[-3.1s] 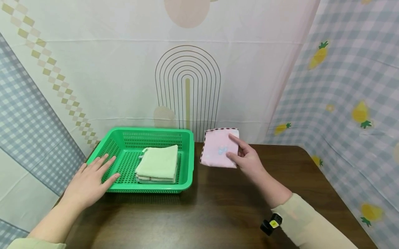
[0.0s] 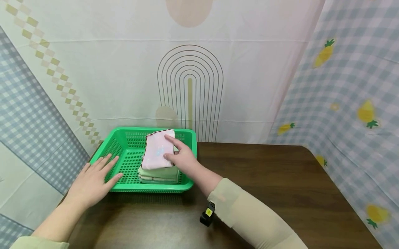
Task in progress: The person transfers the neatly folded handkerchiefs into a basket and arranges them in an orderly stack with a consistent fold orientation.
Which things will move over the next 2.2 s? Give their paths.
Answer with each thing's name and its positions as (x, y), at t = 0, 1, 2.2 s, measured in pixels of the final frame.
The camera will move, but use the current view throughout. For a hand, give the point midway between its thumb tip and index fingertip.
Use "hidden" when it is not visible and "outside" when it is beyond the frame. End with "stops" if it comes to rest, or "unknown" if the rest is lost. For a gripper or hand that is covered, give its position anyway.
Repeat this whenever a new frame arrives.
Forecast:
pink folded handkerchief with striped edge: (158, 150) (154, 153) (158, 159)
right hand: (166, 145) (162, 147) (166, 153)

